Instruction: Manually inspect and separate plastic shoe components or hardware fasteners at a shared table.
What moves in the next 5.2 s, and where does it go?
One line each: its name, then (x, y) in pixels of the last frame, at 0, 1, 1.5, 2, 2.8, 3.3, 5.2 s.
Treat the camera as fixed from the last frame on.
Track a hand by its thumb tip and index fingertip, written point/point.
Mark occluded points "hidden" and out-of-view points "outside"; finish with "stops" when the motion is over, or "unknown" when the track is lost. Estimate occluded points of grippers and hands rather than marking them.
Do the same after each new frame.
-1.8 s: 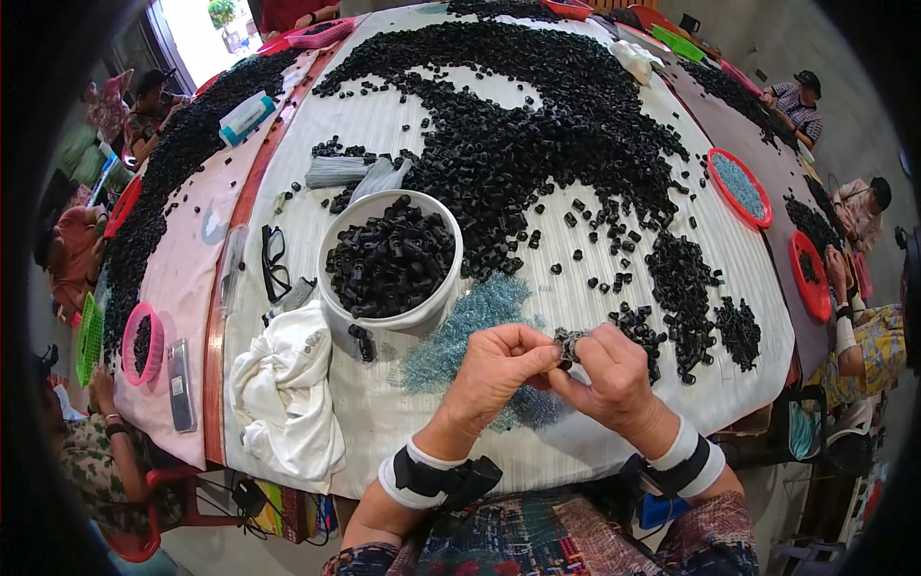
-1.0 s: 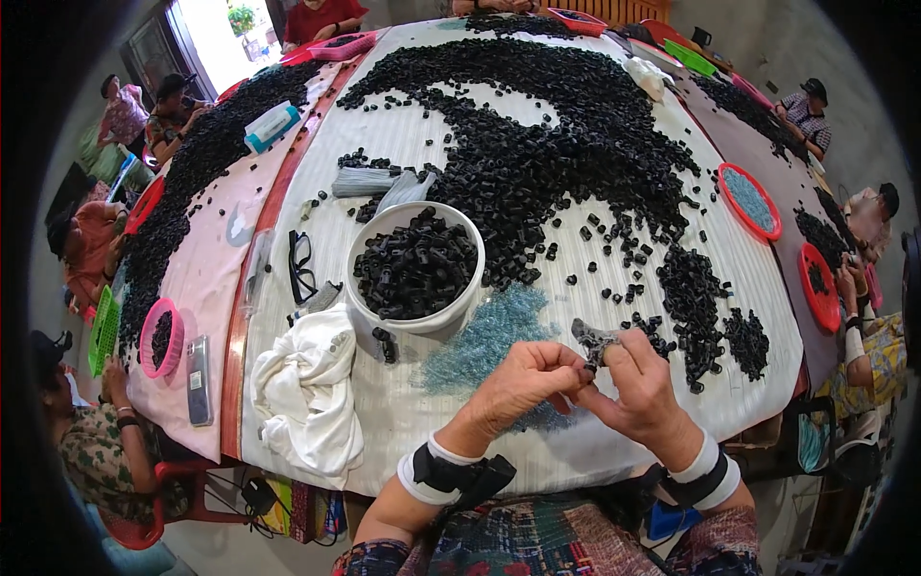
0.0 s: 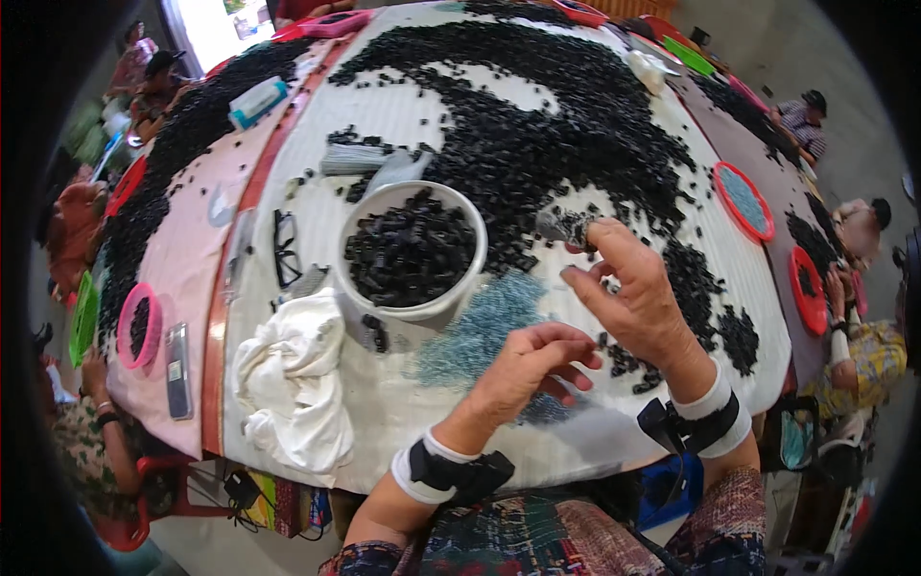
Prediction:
small black plastic cap: hidden (602, 334) (589, 332) (572, 330) (571, 335) (581, 352) (576, 337)
left hand: (577, 342)/(589, 346) (567, 342)/(573, 337) (574, 354)/(573, 345) (564, 330)/(563, 320) (570, 340)/(569, 328) (581, 362)/(581, 346) (574, 345)/(573, 334)
right hand: (576, 273)/(577, 237) (605, 347)/(610, 320) (590, 372)/(589, 353) (599, 392)/(591, 379) (611, 376)/(611, 361) (617, 364)/(616, 341) (611, 290)/(604, 279)

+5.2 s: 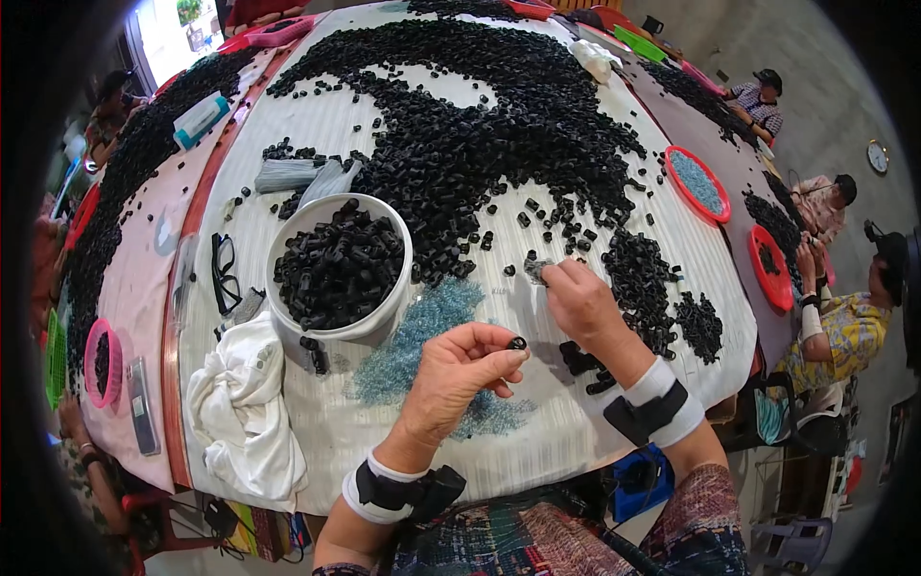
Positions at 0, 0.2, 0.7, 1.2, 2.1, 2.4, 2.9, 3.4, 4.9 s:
left hand: (517, 353)/(516, 341) (513, 354)/(512, 341) (516, 351)/(515, 339) (514, 349)/(513, 340) (509, 351)/(510, 351) (512, 352)/(516, 351) (513, 352)/(518, 355) (523, 357)/(525, 361) (526, 356)/(534, 359)
right hand: (557, 289)/(549, 278) (549, 313)/(552, 300) (533, 336)/(539, 317) (534, 340)/(545, 331) (511, 366)/(530, 348) (521, 363)/(536, 348) (521, 364)/(541, 354) (529, 366)/(552, 364) (607, 283)/(611, 277)

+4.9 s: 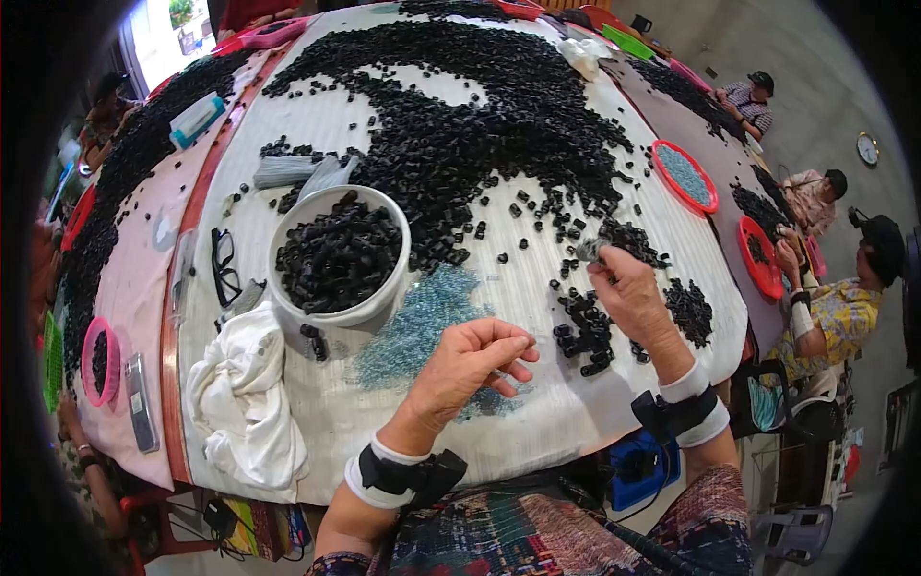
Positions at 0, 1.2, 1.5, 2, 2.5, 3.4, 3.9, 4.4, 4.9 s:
small black plastic cap: hidden hidden hidden (534, 324) (501, 315) (461, 290) (486, 302) (504, 315) (508, 318)
left hand: (522, 339)/(530, 343) (512, 341)/(517, 340) (511, 337)/(517, 337) (514, 338)/(513, 324) (495, 319)/(495, 308) (455, 298)/(456, 287) (480, 309)/(480, 299) (502, 323)/(501, 312) (506, 327)/(505, 314)
right hand: (598, 271)/(602, 264) (597, 311)/(591, 294) (581, 315)/(571, 298) (543, 331)/(544, 301) (548, 312)/(544, 280) (533, 274)/(527, 262) (515, 298)/(506, 285) (520, 305)/(520, 288) (530, 315)/(538, 311)

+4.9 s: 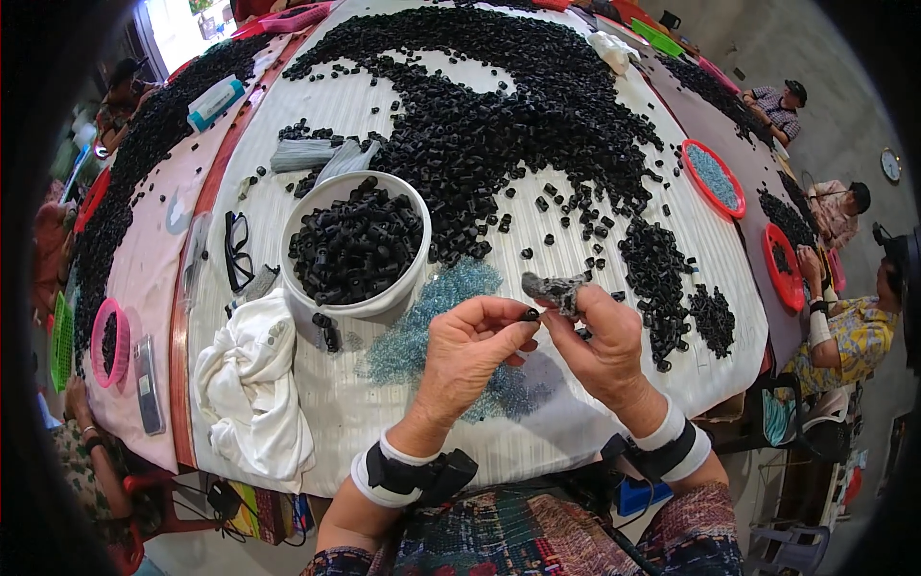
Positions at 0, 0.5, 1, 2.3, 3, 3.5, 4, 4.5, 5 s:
right hand: (553, 313)/(562, 310) (606, 290)/(603, 277) (590, 292)/(583, 281) (547, 321)/(561, 316) (520, 350)/(541, 317) (536, 339)/(554, 322) (542, 344)/(562, 339) (550, 338)/(552, 319) (453, 258)/(447, 192)

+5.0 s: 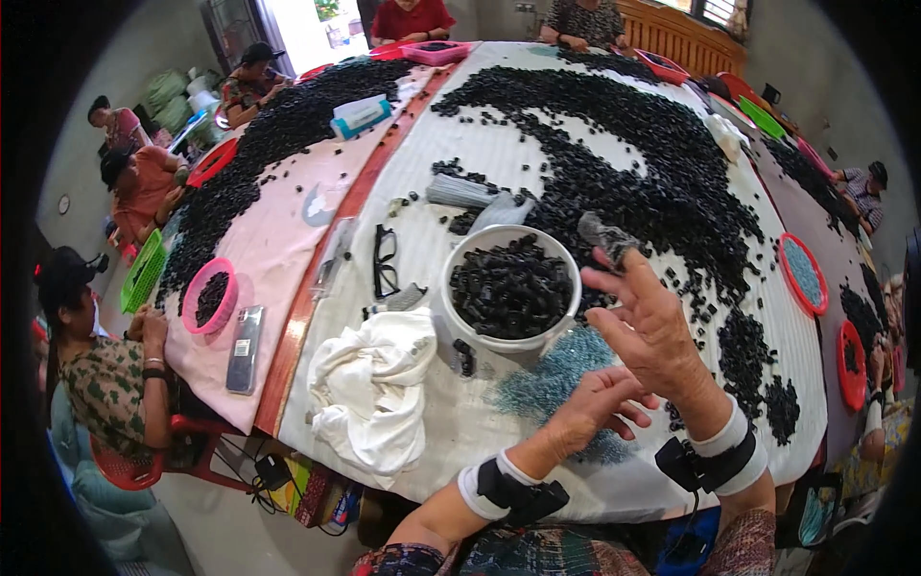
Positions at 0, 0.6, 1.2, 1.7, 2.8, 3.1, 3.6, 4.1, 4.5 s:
small black plastic cap: hidden hidden hidden hidden (662, 373) (659, 370) (650, 389) (651, 389) (641, 371)
left hand: (639, 377)/(651, 390) (639, 383)/(645, 383) (639, 388)/(643, 385) (622, 357)/(629, 358) (625, 362)/(632, 364) (628, 366)/(635, 369) (642, 383)/(646, 378) (643, 392)/(648, 387) (635, 376)/(641, 370)
right hand: (602, 318)/(606, 263) (721, 376)/(727, 369) (678, 382)/(684, 369) (672, 407)/(675, 392) (672, 376)/(670, 355) (669, 379)/(664, 360) (654, 398)/(663, 381) (659, 397)/(666, 380) (687, 394)/(692, 385)

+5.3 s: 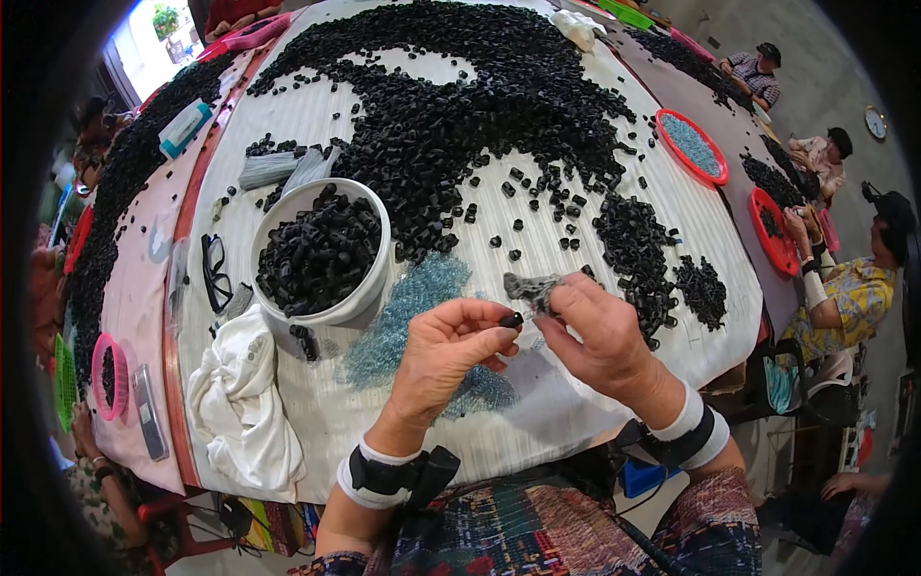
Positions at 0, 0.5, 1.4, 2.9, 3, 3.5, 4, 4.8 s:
small black plastic cap: (512, 320) (502, 321) (479, 290) (502, 310) (504, 309) (504, 315) (502, 330) (518, 328)
left hand: (504, 331)/(505, 313) (506, 329)/(505, 315) (474, 299)/(478, 288) (502, 322)/(502, 308) (502, 322)/(504, 309) (499, 319)/(501, 313) (491, 318)/(497, 320) (508, 322)/(514, 325)
right hand: (552, 319)/(548, 299) (532, 325)/(522, 306) (538, 286)/(530, 272) (517, 305)/(528, 295) (518, 307)/(531, 299) (521, 321)/(525, 307) (497, 338)/(512, 311) (516, 332)/(536, 328)

